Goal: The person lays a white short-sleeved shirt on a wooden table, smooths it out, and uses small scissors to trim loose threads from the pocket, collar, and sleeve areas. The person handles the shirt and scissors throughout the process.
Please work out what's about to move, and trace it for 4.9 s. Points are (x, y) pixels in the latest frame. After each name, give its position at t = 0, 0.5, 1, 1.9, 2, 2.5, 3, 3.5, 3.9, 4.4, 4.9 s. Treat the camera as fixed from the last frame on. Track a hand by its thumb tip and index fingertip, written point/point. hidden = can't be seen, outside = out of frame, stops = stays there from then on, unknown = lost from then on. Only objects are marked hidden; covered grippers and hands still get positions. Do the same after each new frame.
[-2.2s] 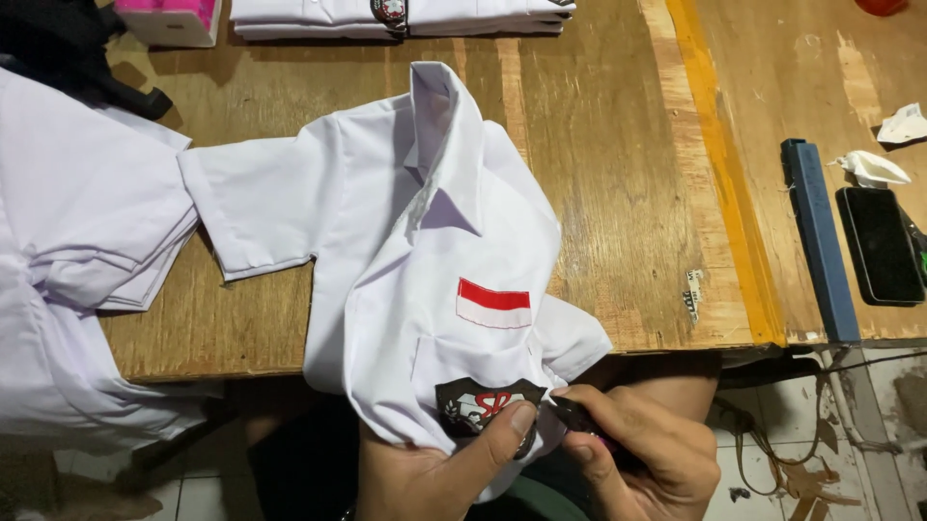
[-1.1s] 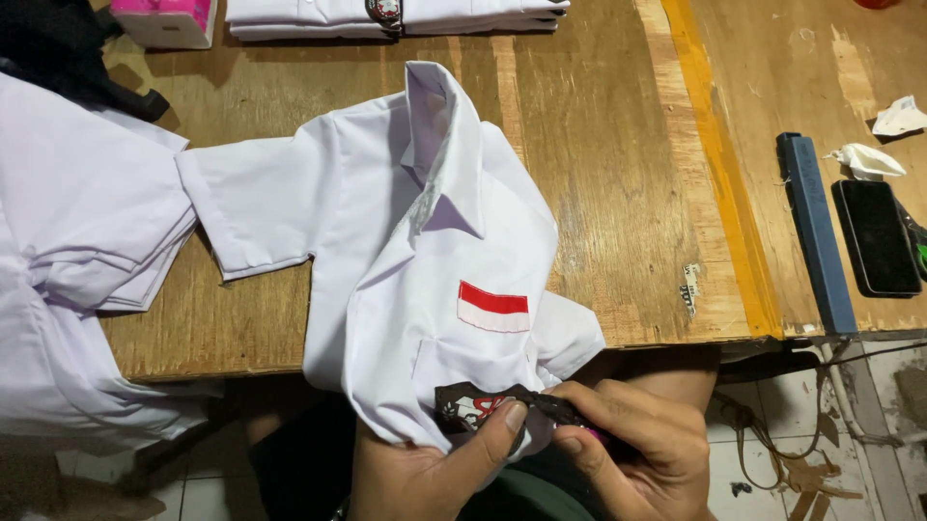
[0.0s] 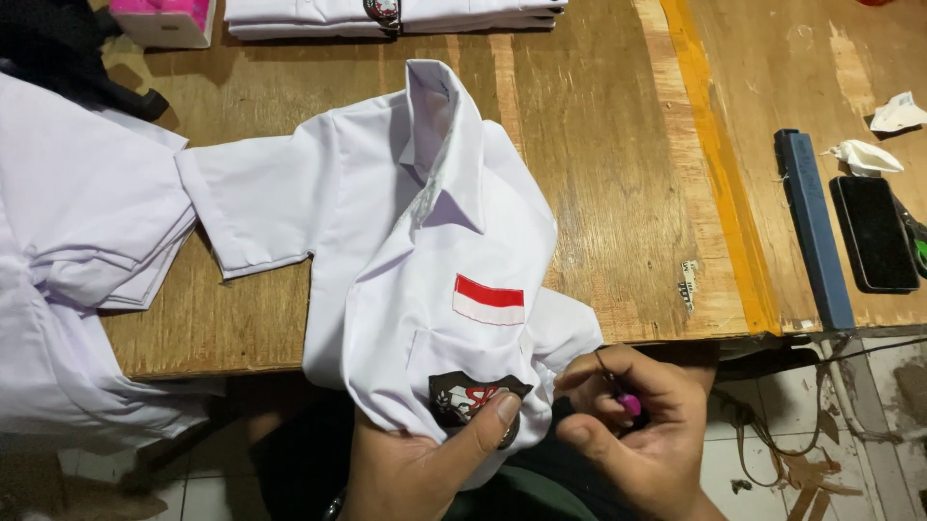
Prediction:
small pink-handled thread snips: (623, 394) (602, 368) (653, 352) (576, 376) (577, 370) (665, 373) (578, 396) (586, 371) (579, 390) (548, 383) (547, 384)
left hand: (511, 396)/(461, 310) (502, 395)/(470, 318) (502, 397)/(479, 333) (450, 371)/(449, 331) (449, 372)/(451, 334) (443, 370)/(447, 322) (516, 348)/(507, 333) (520, 343)/(485, 299) (509, 341)/(463, 285) (514, 353)/(474, 304) (515, 360)/(459, 302)
right hand: (565, 412)/(566, 382) (536, 360)/(538, 354) (613, 339)/(598, 349) (526, 347)/(529, 337) (538, 340)/(537, 336) (593, 345)/(610, 324) (519, 363)/(521, 357) (550, 350)/(546, 363) (597, 401)/(552, 383) (563, 398)/(537, 383) (560, 399)/(531, 386)

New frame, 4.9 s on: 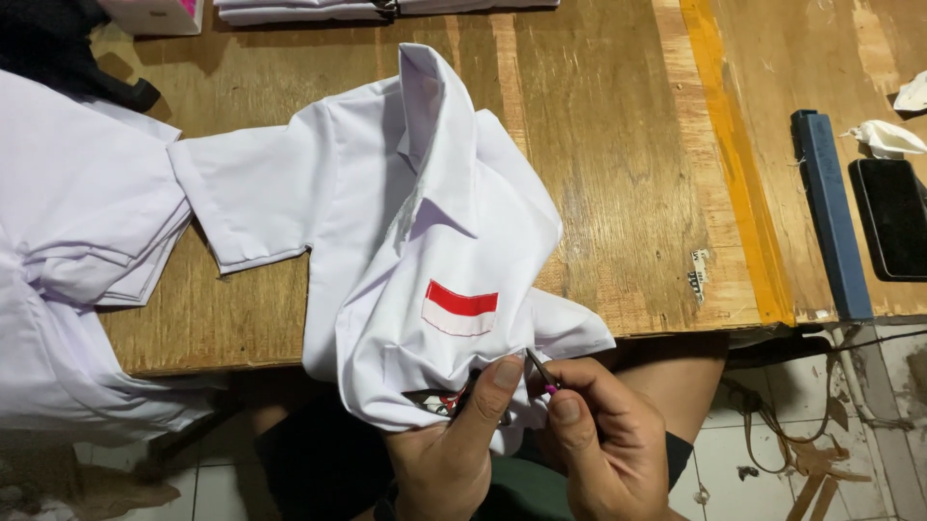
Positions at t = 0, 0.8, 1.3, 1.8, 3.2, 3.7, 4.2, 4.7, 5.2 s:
small pink-handled thread snips: (547, 381) (554, 382) (559, 381) (618, 355) (554, 378) (553, 374) (552, 374) (559, 376) (611, 353)
left hand: (513, 357)/(455, 297) (518, 361)/(462, 302) (517, 357)/(475, 307) (519, 353)/(489, 301) (511, 365)/(473, 315) (515, 364)/(473, 312) (516, 363)/(484, 316) (510, 361)/(472, 313) (513, 356)/(481, 305)
right hand: (561, 397)/(532, 383) (566, 396)/(537, 385) (578, 392)/(541, 392) (543, 339)/(539, 335) (575, 384)/(548, 409) (572, 378)/(550, 402) (568, 378)/(571, 414) (575, 377)/(577, 418) (539, 346)/(538, 330)

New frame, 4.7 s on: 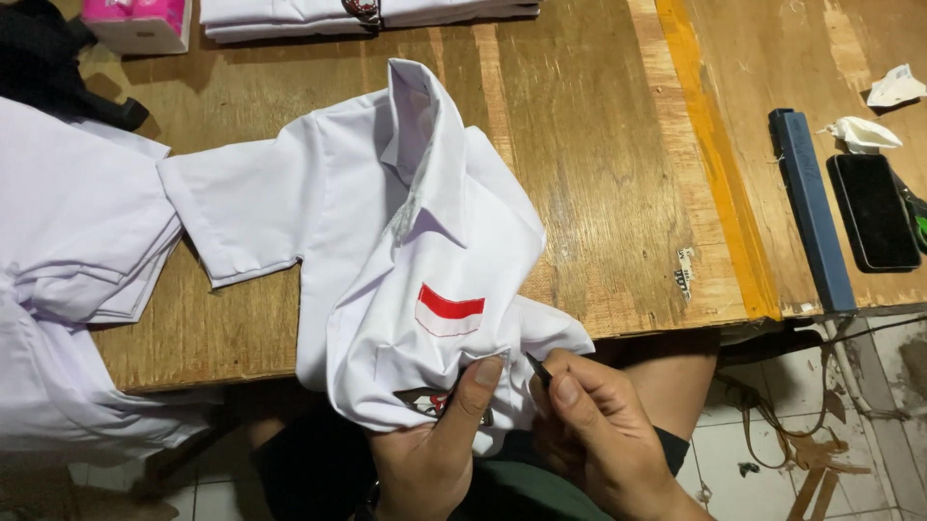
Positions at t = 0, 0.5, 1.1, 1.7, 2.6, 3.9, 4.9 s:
small pink-handled thread snips: (545, 376) (593, 351) (692, 318) (540, 381) (542, 377) (570, 353) (564, 368)
left hand: (496, 363)/(458, 317) (498, 357)/(465, 309) (485, 359)/(449, 307) (486, 358)/(461, 291) (490, 360)/(462, 281) (487, 342)/(469, 295) (463, 360)/(474, 315)
right hand: (560, 376)/(564, 416) (523, 347)/(522, 331) (650, 311)/(663, 299) (521, 390)/(539, 346) (528, 380)/(544, 345) (520, 336)/(514, 328) (499, 353)/(504, 342)

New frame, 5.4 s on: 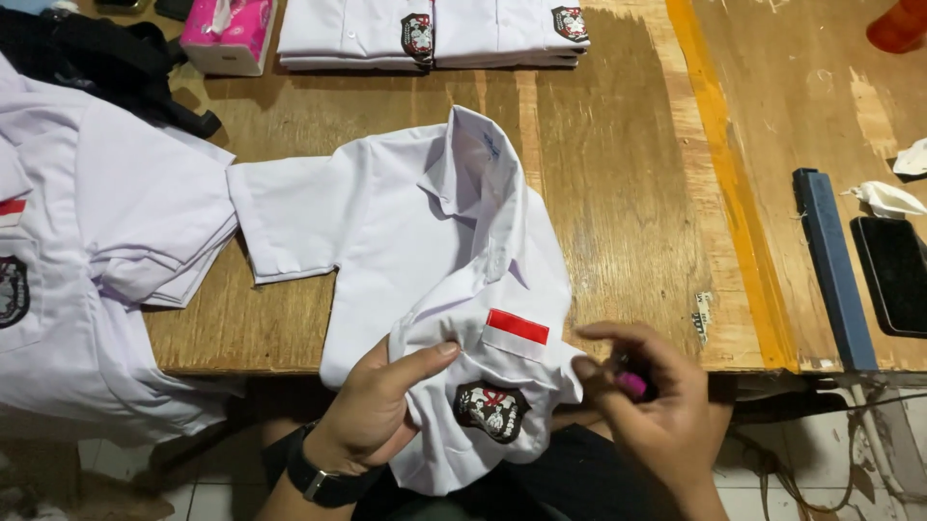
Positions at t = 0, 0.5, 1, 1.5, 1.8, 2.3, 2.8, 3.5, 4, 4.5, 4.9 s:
white short-sleeved shirt: (446, 297) (439, 295) (436, 293) (446, 291) (438, 294) (419, 263) (412, 248) (415, 233) stops
small pink-handled thread snips: (629, 378) (577, 365) (569, 362) (602, 341) (542, 258) (546, 239) (539, 262) (524, 295) stops
left hand: (458, 349)/(484, 313) (497, 314)/(499, 297) (484, 298)/(478, 245) (436, 232)/(444, 232) (474, 271)/(468, 253) (454, 273)/(450, 260) (450, 244)/(438, 210) (472, 277)/(466, 263) (478, 285)/(473, 266) stops
right hand: (576, 369)/(574, 344) (525, 370)/(530, 367) (543, 367)/(547, 366) (558, 340)/(567, 318) (496, 266)/(516, 200) (485, 264)/(494, 251) (483, 279)/(487, 256) (511, 312)/(520, 277) (509, 303)/(517, 282) stops

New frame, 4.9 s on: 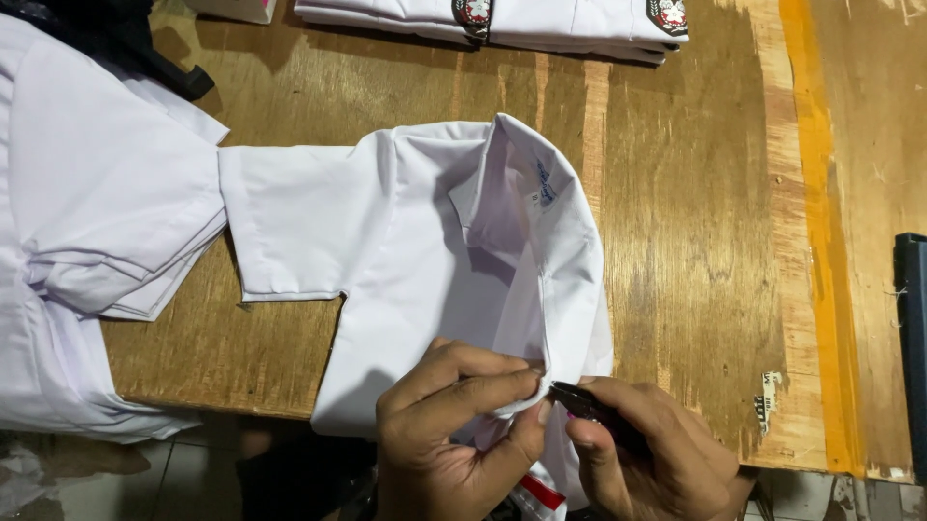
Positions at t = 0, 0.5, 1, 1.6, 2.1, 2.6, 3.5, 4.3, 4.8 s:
white short-sleeved shirt: (458, 304) (459, 307) (460, 307) (460, 310) (462, 311) (464, 311) (470, 315) (488, 336) (481, 345)
small pink-handled thread snips: (588, 405) (587, 404) (587, 407) (589, 407) (590, 411) (590, 412) (708, 432) (769, 407) (659, 465)
left hand: (544, 397)/(540, 375) (543, 397)/(539, 375) (538, 393)/(546, 386) (542, 394)/(553, 394) (544, 398)/(555, 406) (545, 400)/(553, 417) (560, 399)/(565, 395) (547, 406)/(553, 391) (557, 499)/(514, 515)
right hand: (576, 423)/(587, 382) (577, 421)/(593, 380) (578, 425)/(593, 382) (580, 429)/(597, 382) (580, 433)/(597, 385) (581, 434)/(596, 387) (596, 405)/(617, 366) (689, 382)/(720, 353) (587, 394)/(596, 383)

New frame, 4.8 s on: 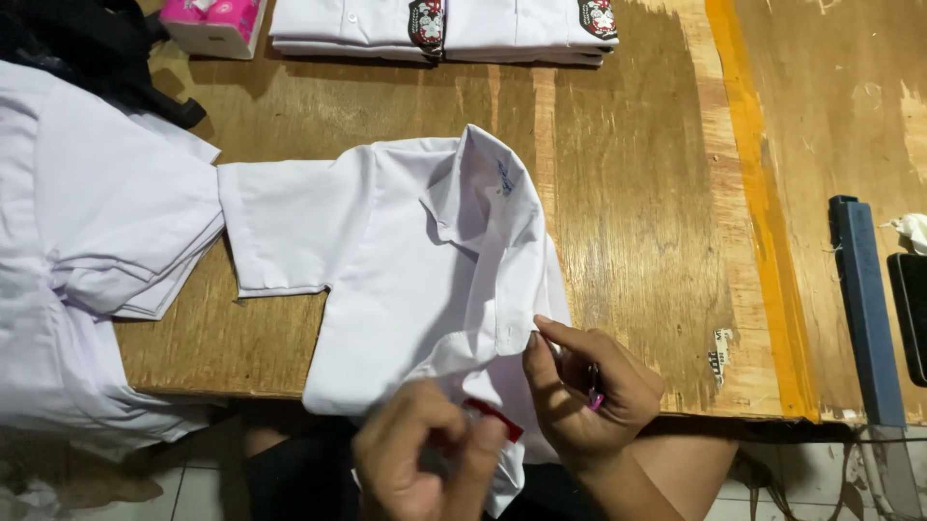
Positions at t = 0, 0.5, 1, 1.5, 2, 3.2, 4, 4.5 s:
white short-sleeved shirt: (437, 301) (434, 305) (424, 303) (423, 305) (429, 307) (442, 310) (493, 323) (459, 258)
small pink-handled thread snips: (592, 388) (584, 439) (579, 440) (571, 416) (559, 407) (603, 291) (663, 225) (608, 159)
left hand: (492, 404)/(464, 429) (493, 372)/(503, 345) (490, 379)/(499, 353) (498, 388)/(498, 375) (510, 397)/(506, 376) (544, 462)/(554, 404) (496, 213)/(469, 234) (439, 155)/(435, 140)
right hand: (530, 335)/(538, 326) (522, 375)/(532, 365) (514, 384)/(523, 367) (543, 422)/(558, 375) (536, 409)/(563, 373) (556, 308)/(566, 301) (604, 305)/(591, 233) (577, 179)/(577, 194)

